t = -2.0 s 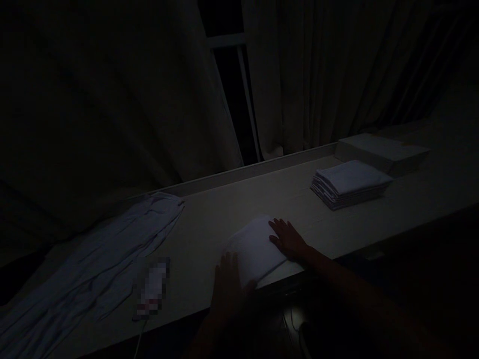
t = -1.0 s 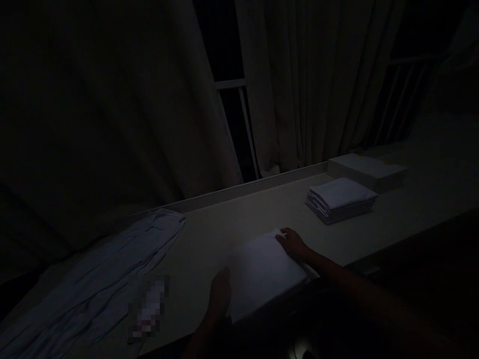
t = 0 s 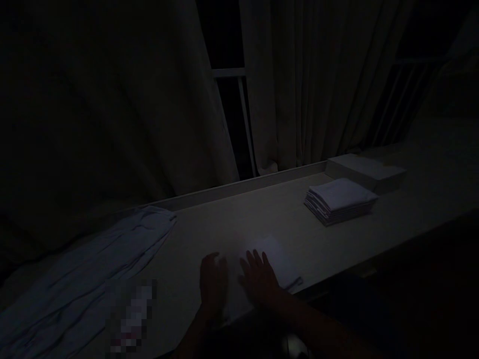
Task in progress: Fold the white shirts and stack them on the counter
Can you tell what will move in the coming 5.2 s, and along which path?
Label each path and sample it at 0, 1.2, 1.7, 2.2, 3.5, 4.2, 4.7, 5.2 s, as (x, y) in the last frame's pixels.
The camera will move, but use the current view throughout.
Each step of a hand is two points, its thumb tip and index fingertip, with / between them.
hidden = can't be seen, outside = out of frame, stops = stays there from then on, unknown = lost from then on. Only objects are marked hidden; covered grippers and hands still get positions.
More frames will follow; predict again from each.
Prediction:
folded white shirt: (256, 271) (262, 273) (255, 276) (257, 275) (252, 273) (248, 277) (261, 268) (254, 267)
left hand: (226, 261)/(226, 257) (244, 282)/(235, 262) (232, 260)/(226, 253) (230, 261)/(227, 260) (230, 299)/(228, 306) (289, 291)/(282, 264) (255, 238)/(253, 239) (234, 296)/(228, 285)
right hand: (240, 278)/(240, 260) (268, 229)/(273, 233) (278, 254)/(284, 251) (278, 248)/(279, 243) (282, 261)/(285, 261) (288, 256)/(285, 261) (280, 253)/(272, 257) (278, 253)/(276, 250)

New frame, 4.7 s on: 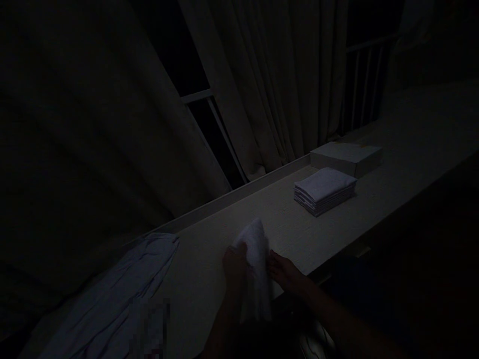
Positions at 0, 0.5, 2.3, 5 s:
folded white shirt: (254, 269) (251, 270) (235, 291) (323, 174)
left hand: (244, 244)/(245, 245) (236, 300)/(230, 291) (216, 332)/(222, 305) (311, 182)/(300, 182)
right hand: (271, 252)/(265, 257) (270, 252)/(269, 250) (265, 273)/(259, 269) unknown

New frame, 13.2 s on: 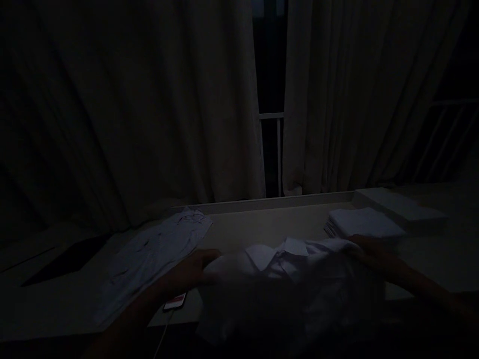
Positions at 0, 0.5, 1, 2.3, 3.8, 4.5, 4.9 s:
white collared long-sleeve shirt: (288, 299) (285, 304) (266, 244) (271, 281) (268, 284) stops
left hand: (221, 277)/(222, 274) (187, 237)/(193, 231) (198, 175)/(199, 171) (267, 314)/(264, 292) (255, 280)/(253, 264) (249, 256)/(248, 247) (245, 251)/(242, 255)
right hand: (349, 253)/(342, 245) (379, 235)/(367, 228) unknown

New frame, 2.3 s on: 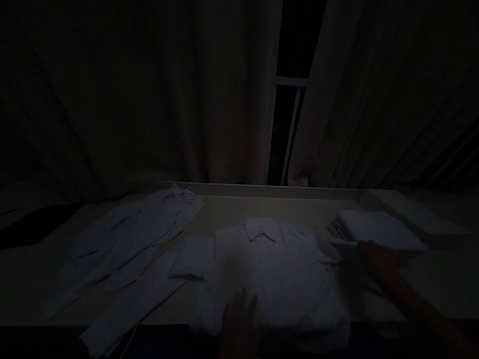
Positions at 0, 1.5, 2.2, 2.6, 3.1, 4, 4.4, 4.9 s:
white collared long-sleeve shirt: (266, 284) (261, 287) (260, 282) (260, 286) (258, 284) (257, 287) stops
left hand: (258, 323)/(256, 296) (248, 282)/(247, 262) (242, 251)/(242, 241) (238, 246)/(234, 249) (238, 246)/(238, 237) (240, 243)/(240, 242) (239, 247)/(241, 233) (239, 241)/(241, 245)

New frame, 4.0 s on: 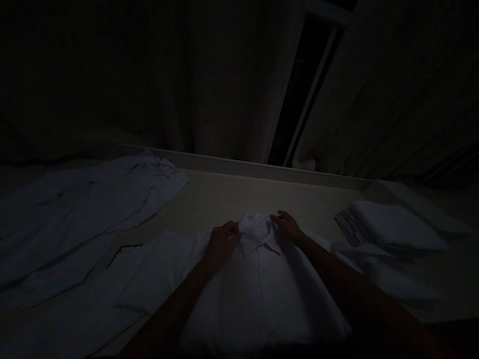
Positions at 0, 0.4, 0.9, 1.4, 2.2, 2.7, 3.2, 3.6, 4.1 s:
left hand: (239, 234)/(240, 234) (238, 240)/(241, 222) (239, 232)/(240, 237) (234, 230)/(239, 228) (234, 224)/(235, 214) (236, 226)/(236, 223) (217, 235)/(213, 230) (211, 224)/(209, 225) (209, 228)/(209, 226)
right hand: (274, 216)/(277, 212) (268, 218)/(270, 209) (272, 217)/(270, 218) (276, 221)/(274, 218) (278, 215)/(281, 222) (284, 232)/(278, 227) (301, 225)/(298, 221) (317, 229)/(317, 232) (304, 234)/(300, 223)

